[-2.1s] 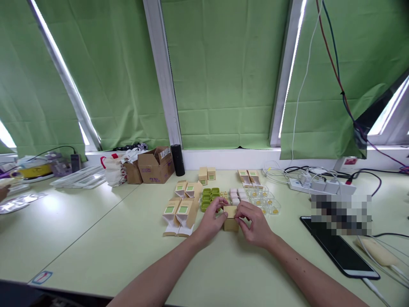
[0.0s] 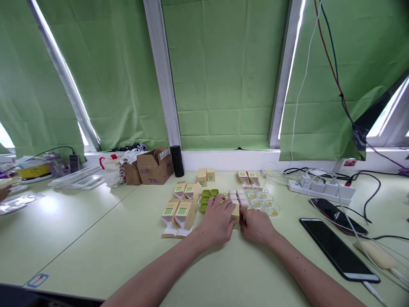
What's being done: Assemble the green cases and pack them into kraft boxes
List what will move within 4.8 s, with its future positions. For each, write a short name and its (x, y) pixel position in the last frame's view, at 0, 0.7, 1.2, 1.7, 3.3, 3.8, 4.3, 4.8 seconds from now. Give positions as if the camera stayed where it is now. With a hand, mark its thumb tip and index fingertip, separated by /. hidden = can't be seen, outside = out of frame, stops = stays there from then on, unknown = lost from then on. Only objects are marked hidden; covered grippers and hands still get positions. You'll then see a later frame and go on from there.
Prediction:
small kraft box with green label: (235, 214) (218, 174) (214, 180) (211, 178) stops
green case shell: hidden (215, 207) (215, 207) (215, 207) (215, 207) (217, 210) (227, 212) (230, 207)
left hand: (235, 223)/(239, 212) (218, 176)/(221, 165) (213, 183)/(215, 178) (217, 192)/(218, 184) (211, 209)/(212, 213) (212, 214)/(213, 220) (219, 219)/(221, 224) (221, 214)/(226, 207)
right hand: (245, 221)/(243, 220) (243, 221)/(243, 222) (242, 222)/(243, 223) (242, 222)/(243, 223) (242, 222)/(242, 223) (241, 221)/(242, 223) (234, 219)/(232, 208) (235, 213)/(233, 200)

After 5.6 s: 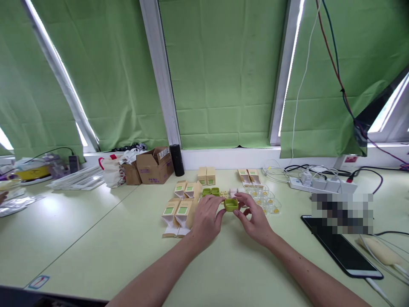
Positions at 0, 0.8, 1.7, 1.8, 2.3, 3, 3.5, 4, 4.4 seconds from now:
green case shell: (231, 205) (230, 206) (232, 208) (232, 210) (219, 200) (220, 201) (220, 200) (219, 200) (222, 202)
left hand: (222, 209)/(226, 201) (225, 208)/(224, 211) (221, 214)/(233, 201) (221, 215)/(235, 205) (220, 208)/(220, 194) stops
right hand: (236, 210)/(235, 197) (236, 214)/(231, 198) (232, 214)/(229, 205) (231, 215)/(229, 205) (238, 212)/(231, 209) (225, 218)/(224, 207) (228, 217)/(223, 209) (236, 213)/(228, 215) (239, 206)/(232, 203)

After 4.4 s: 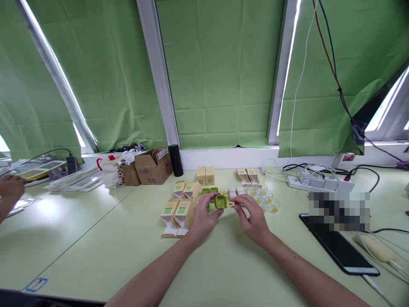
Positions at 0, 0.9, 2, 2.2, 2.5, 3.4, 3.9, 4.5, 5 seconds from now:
green case shell: (220, 202) (224, 205) (227, 210) (227, 211) (227, 212) (227, 207) (230, 205) (229, 207) (228, 208)
left hand: (220, 210)/(219, 195) (223, 214)/(224, 198) (227, 218)/(230, 203) (227, 218)/(230, 204) (227, 218)/(231, 204) (227, 215)/(226, 196) (222, 207)/(224, 208) stops
right hand: (237, 205)/(230, 203) (234, 206)/(233, 203) (235, 210)/(229, 212) (235, 210)/(230, 213) (234, 211)/(230, 215) (235, 214)/(227, 198) (236, 212)/(231, 199) (234, 213)/(229, 202) (233, 214)/(228, 202)

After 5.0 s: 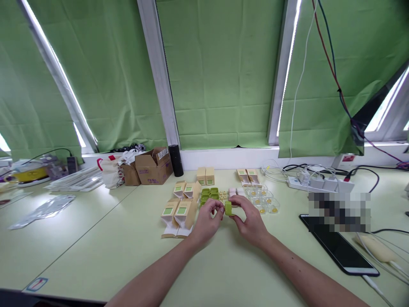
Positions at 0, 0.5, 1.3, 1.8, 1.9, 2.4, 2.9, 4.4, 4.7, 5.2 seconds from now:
green case shell: (228, 208) (229, 208) (229, 206) (231, 204) (230, 204) (227, 206) (227, 205) (230, 202) (230, 205) (224, 194)
small yellow ring-pull piece: (224, 208) (224, 208) (224, 207) hidden hidden hidden hidden (227, 203) (224, 199) (220, 193)
left hand: (223, 209)/(223, 212) (222, 208)/(222, 211) (221, 207)/(220, 211) (220, 208)/(220, 198) (223, 212)/(223, 197) (223, 213)/(226, 199) (223, 212)/(226, 199) (222, 211)/(226, 197) (224, 212)/(230, 199) (225, 200)/(223, 187)
right hand: (233, 214)/(229, 202) (233, 214)/(229, 202) (234, 213)/(230, 200) (236, 211)/(230, 196) (236, 212)/(229, 196) (236, 213)/(225, 205) (235, 212)/(225, 206) (237, 203)/(235, 207) (235, 203)/(235, 209) (242, 198)/(239, 199)

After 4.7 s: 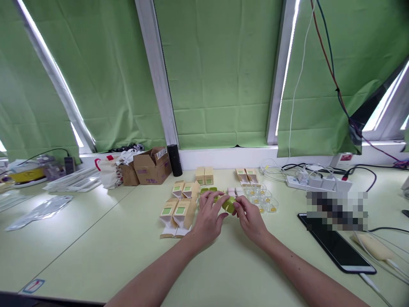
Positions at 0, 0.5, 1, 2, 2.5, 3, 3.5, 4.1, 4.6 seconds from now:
green case shell: (229, 205) (223, 194) (221, 195) (219, 197) (221, 198) (221, 200) (221, 200) (222, 201) (225, 203)
small yellow ring-pull piece: (223, 199) (219, 193) (214, 197) (212, 198) (214, 200) (214, 200) (214, 200) (215, 202) (218, 204)
white plastic insert: hidden (234, 202) (233, 200) (236, 194) (239, 194) (238, 198) (236, 201) (232, 200) (232, 203)
left hand: (223, 211)/(229, 198) (223, 200)/(222, 187) (224, 203)/(218, 191) (220, 204)/(216, 192) (222, 207)/(218, 193) (222, 208)/(219, 193) (222, 208)/(218, 193) (222, 209)/(220, 194) (225, 212)/(224, 198)
right hand: (234, 203)/(234, 209) (241, 198)/(238, 199) (238, 205)/(232, 196) (240, 197)/(239, 192) (244, 194)/(241, 195) (240, 200)/(240, 195) (233, 203)/(234, 197) (234, 201)/(231, 197) (232, 203)/(229, 201)

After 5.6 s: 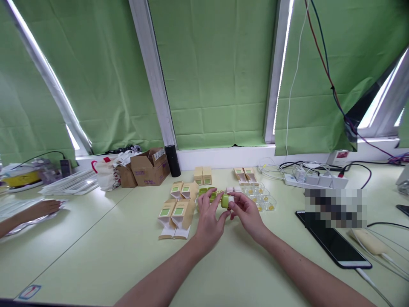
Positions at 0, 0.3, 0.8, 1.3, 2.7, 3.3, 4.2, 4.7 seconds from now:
left hand: (225, 209)/(225, 193) (224, 210)/(224, 192) (220, 205)/(218, 189) (226, 207)/(226, 194) (231, 208)/(227, 194) (230, 207)/(225, 193) (220, 202)/(218, 192) (220, 209)/(228, 198)
right hand: (229, 202)/(228, 196) (228, 204)/(230, 199) (226, 208)/(228, 201) (229, 211)/(222, 200) (232, 211)/(223, 202) (231, 211)/(225, 196) (232, 203)/(232, 194) (233, 199)/(230, 198)

